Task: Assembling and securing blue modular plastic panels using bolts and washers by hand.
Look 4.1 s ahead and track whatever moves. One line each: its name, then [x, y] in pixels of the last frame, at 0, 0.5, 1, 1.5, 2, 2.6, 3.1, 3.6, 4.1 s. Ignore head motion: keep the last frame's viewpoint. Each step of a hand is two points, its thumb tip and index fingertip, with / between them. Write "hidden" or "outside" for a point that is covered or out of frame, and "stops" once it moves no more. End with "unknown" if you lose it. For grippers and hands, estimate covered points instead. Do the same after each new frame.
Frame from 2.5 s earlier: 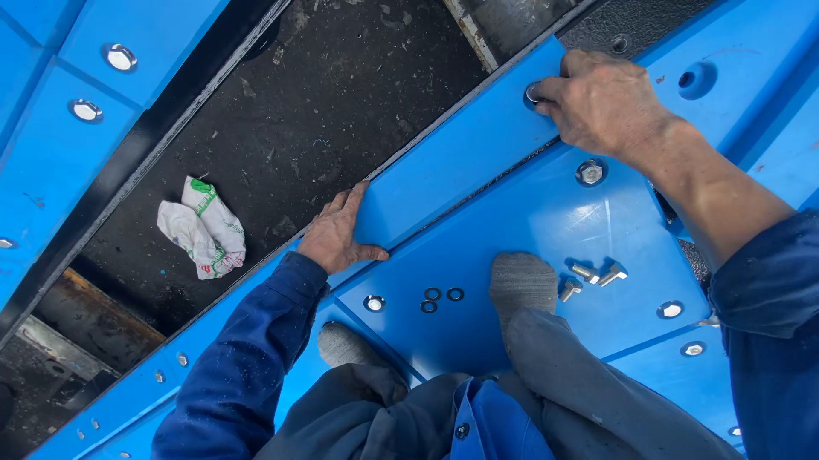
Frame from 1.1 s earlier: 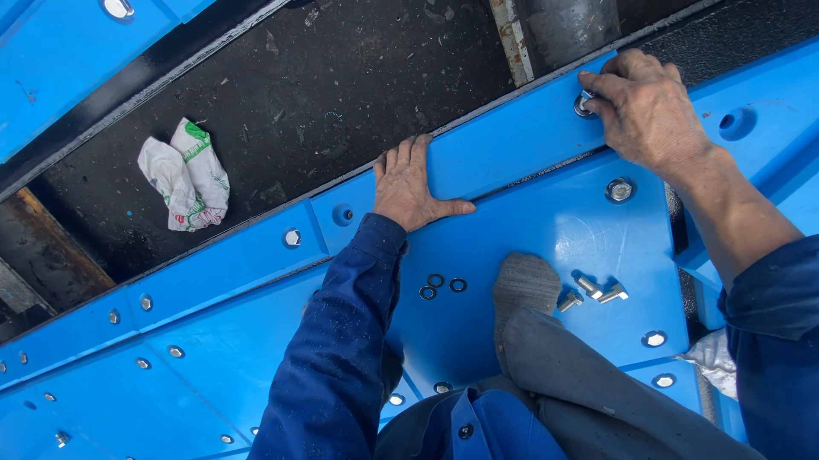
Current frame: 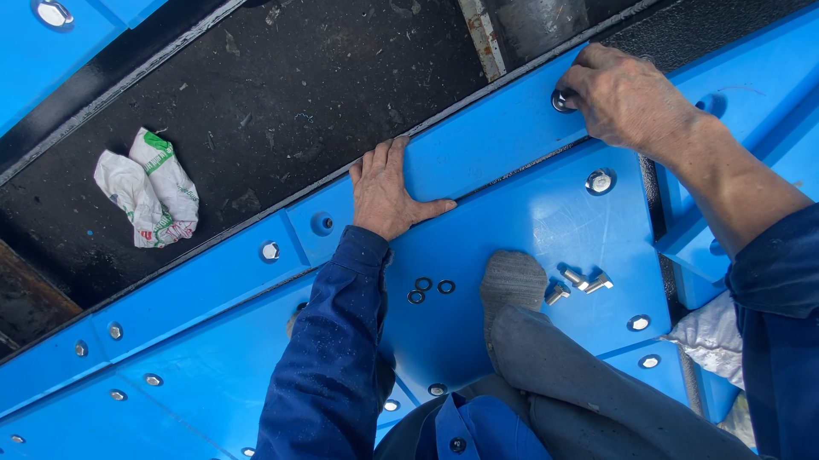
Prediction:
narrow blue plastic panel: [445, 160] [448, 160] [447, 161] [446, 160] [446, 160] [448, 159] [449, 158] [449, 156] [467, 162]
left hand: [453, 210]/[406, 139] [454, 211]/[406, 140] [452, 210]/[408, 139] [453, 210]/[408, 139] [453, 209]/[409, 140] [452, 211]/[409, 140] [453, 212]/[409, 139] [451, 214]/[407, 136] [323, 216]/[316, 196]
right hand: [575, 92]/[563, 80] [556, 107]/[590, 93] [579, 101]/[580, 81] [565, 108]/[572, 92] [567, 109]/[569, 90] [564, 109]/[582, 86] [565, 105]/[589, 88] [565, 103]/[593, 86] [573, 298]/[588, 280]

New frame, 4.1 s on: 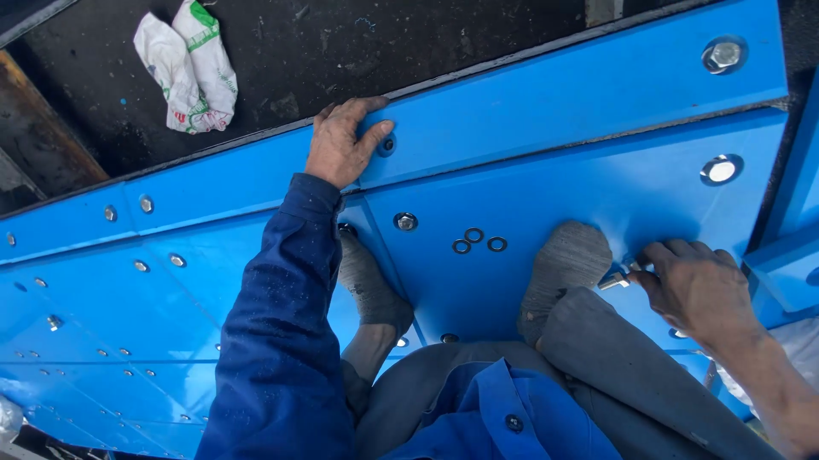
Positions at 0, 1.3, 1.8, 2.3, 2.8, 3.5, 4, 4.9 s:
silver hex bolt: [636, 267] [502, 224] [439, 207] [430, 185] [387, 128] [364, 142] [374, 138] [380, 136]
metal washer: [461, 247] [478, 227] [427, 200] [425, 187] [392, 129] [373, 144] [383, 139] [388, 137]
left hand: [389, 126]/[384, 103] [471, 238]/[465, 231] [415, 191]/[421, 192] [404, 191]/[413, 186] [383, 193]/[344, 99] [378, 196]/[344, 107] [381, 194]/[350, 105] [378, 196]/[349, 102]
right hand: [633, 283]/[656, 269] [510, 244]/[503, 219] [445, 231]/[444, 208] [425, 204]/[427, 186] [386, 135]/[392, 121] [364, 148]/[363, 142] [385, 149]/[378, 144] [383, 141]/[384, 126]

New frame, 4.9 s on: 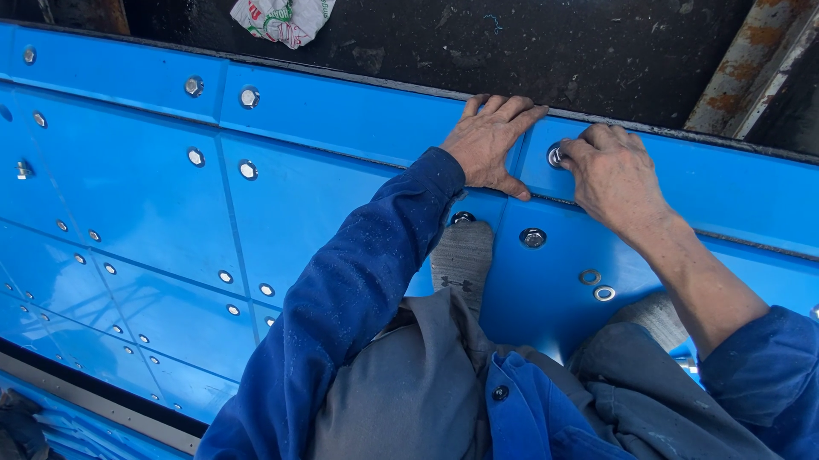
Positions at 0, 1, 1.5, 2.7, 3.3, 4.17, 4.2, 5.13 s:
right hand: [566, 161]/[569, 148] [566, 160]/[572, 149] [558, 160]/[577, 157] [569, 160]/[567, 152] [566, 165]/[564, 148] [560, 162]/[569, 149] [558, 162]/[570, 150] [546, 166]/[584, 159]

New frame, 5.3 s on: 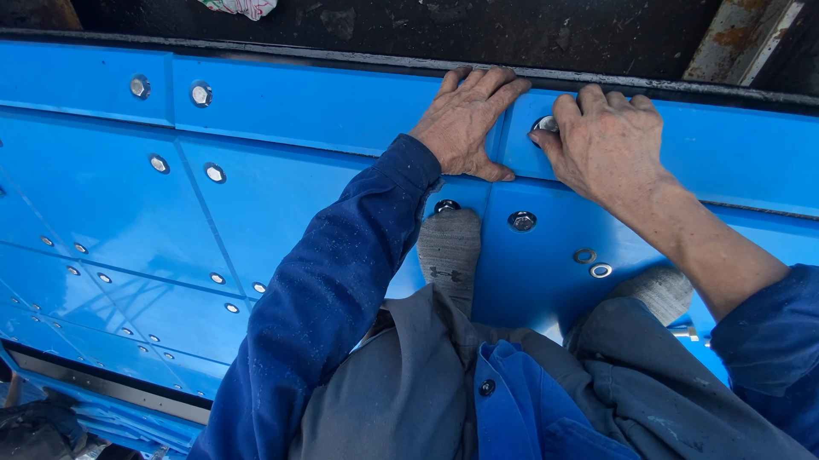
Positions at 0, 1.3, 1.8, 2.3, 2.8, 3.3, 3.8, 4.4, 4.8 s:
narrow blue plastic panel: [678, 151] [678, 151] [678, 151] [678, 151] [678, 151] [678, 151] [696, 152] [697, 146] [690, 153]
silver hex bolt: [546, 125] [549, 128] [603, 115] [590, 168] [579, 211] [570, 246] [562, 245] stops
metal washer: [543, 129] [544, 129] [550, 128] [544, 132] [553, 231] [540, 237] stops
left hand: [507, 188]/[527, 86] [511, 187]/[531, 85] [513, 192]/[533, 83] [512, 191]/[530, 85] [511, 190]/[532, 82] [512, 188]/[530, 85] [515, 193]/[531, 92] [538, 149]/[539, 74] [542, 156]/[531, 106]
right hand: [539, 139]/[576, 124] [556, 138]/[559, 118] [615, 112]/[618, 93] [553, 143]/[549, 137] [559, 246]/[559, 236] [565, 277]/[550, 262] [580, 137]/[608, 98] [588, 100]/[611, 101] [583, 116]/[601, 119]

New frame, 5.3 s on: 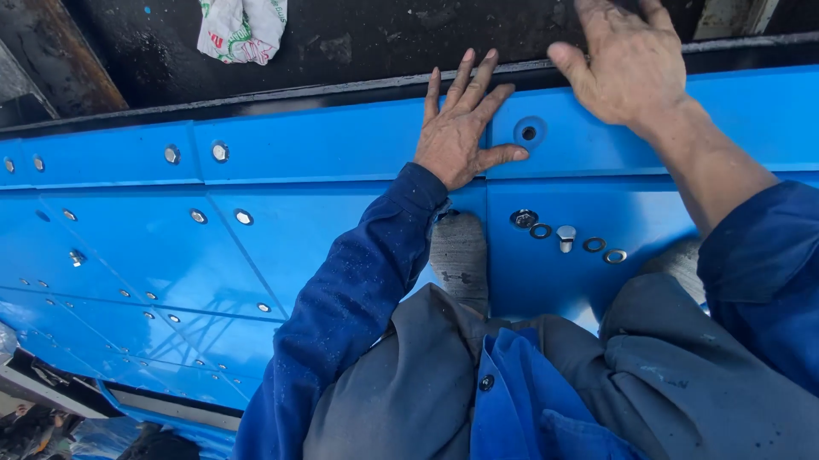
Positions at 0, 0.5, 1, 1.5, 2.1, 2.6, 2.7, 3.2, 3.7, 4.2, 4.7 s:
narrow blue plastic panel: [691, 123] [672, 116] [664, 105] [671, 139] [692, 164] [683, 164] [681, 164] [674, 163] [669, 158] stops
silver hex bolt: [566, 238] [566, 238] [566, 238] [558, 244] [550, 251] [551, 246] [553, 246] [550, 202] [547, 154] [555, 134] [541, 136]
metal washer: [540, 231] [540, 231] [540, 231] [535, 237] [534, 241] [538, 240] [540, 241] [534, 195] [527, 145] [530, 142] [529, 137]
left hand: [530, 166]/[515, 97] [526, 164]/[511, 88] [529, 174]/[515, 101] [525, 170]/[511, 97] [522, 174]/[510, 95] [521, 162]/[511, 94] [520, 164]/[511, 97] [520, 157]/[510, 93] [509, 128]/[512, 96] [519, 139]/[512, 98] [521, 138]/[514, 97]
right hand: [554, 69]/[580, 27] [542, 46]/[551, 15] [549, 14]/outside [544, 255]/[554, 239] [551, 262]/[533, 243] [552, 257]/[536, 243] [554, 257]/[537, 241] [571, 255]/[573, 239] [546, 149]/[540, 133] [552, 144]/[553, 134] [542, 142]/[554, 129]

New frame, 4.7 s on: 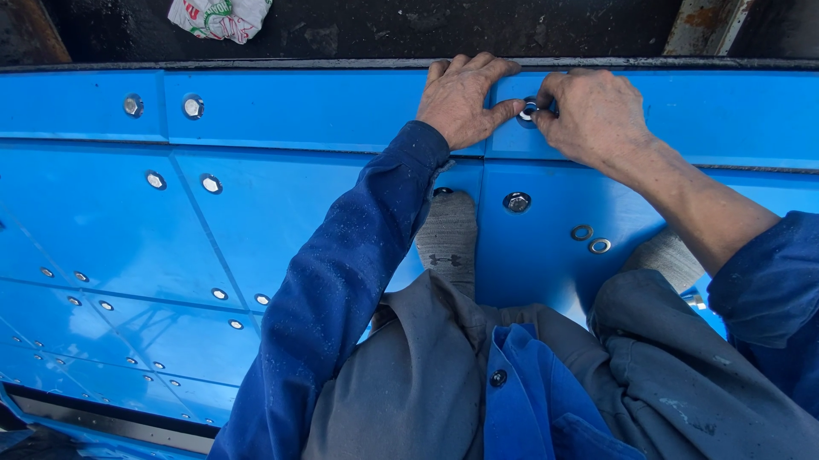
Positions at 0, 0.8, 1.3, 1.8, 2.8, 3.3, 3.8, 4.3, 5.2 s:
silver hex bolt: [540, 111] [531, 108] [525, 116] [525, 113] [525, 105] [522, 115] [523, 111] [526, 106] [530, 106]
left hand: [522, 110]/[517, 69] [511, 99]/[514, 68] [510, 99]/[515, 69] [509, 96]/[513, 68] [505, 94]/[512, 68] [505, 91]/[513, 69] [498, 168]/[500, 57] [498, 167]/[501, 60] [510, 111]/[506, 62]
right hand: [542, 116]/[553, 104] [530, 121]/[532, 104] [535, 121]/[526, 110] [531, 118]/[540, 108] [521, 124]/[560, 120] [531, 124]/[537, 103] [529, 121]/[545, 100] [530, 115]/[549, 95] [530, 119]/[553, 96]

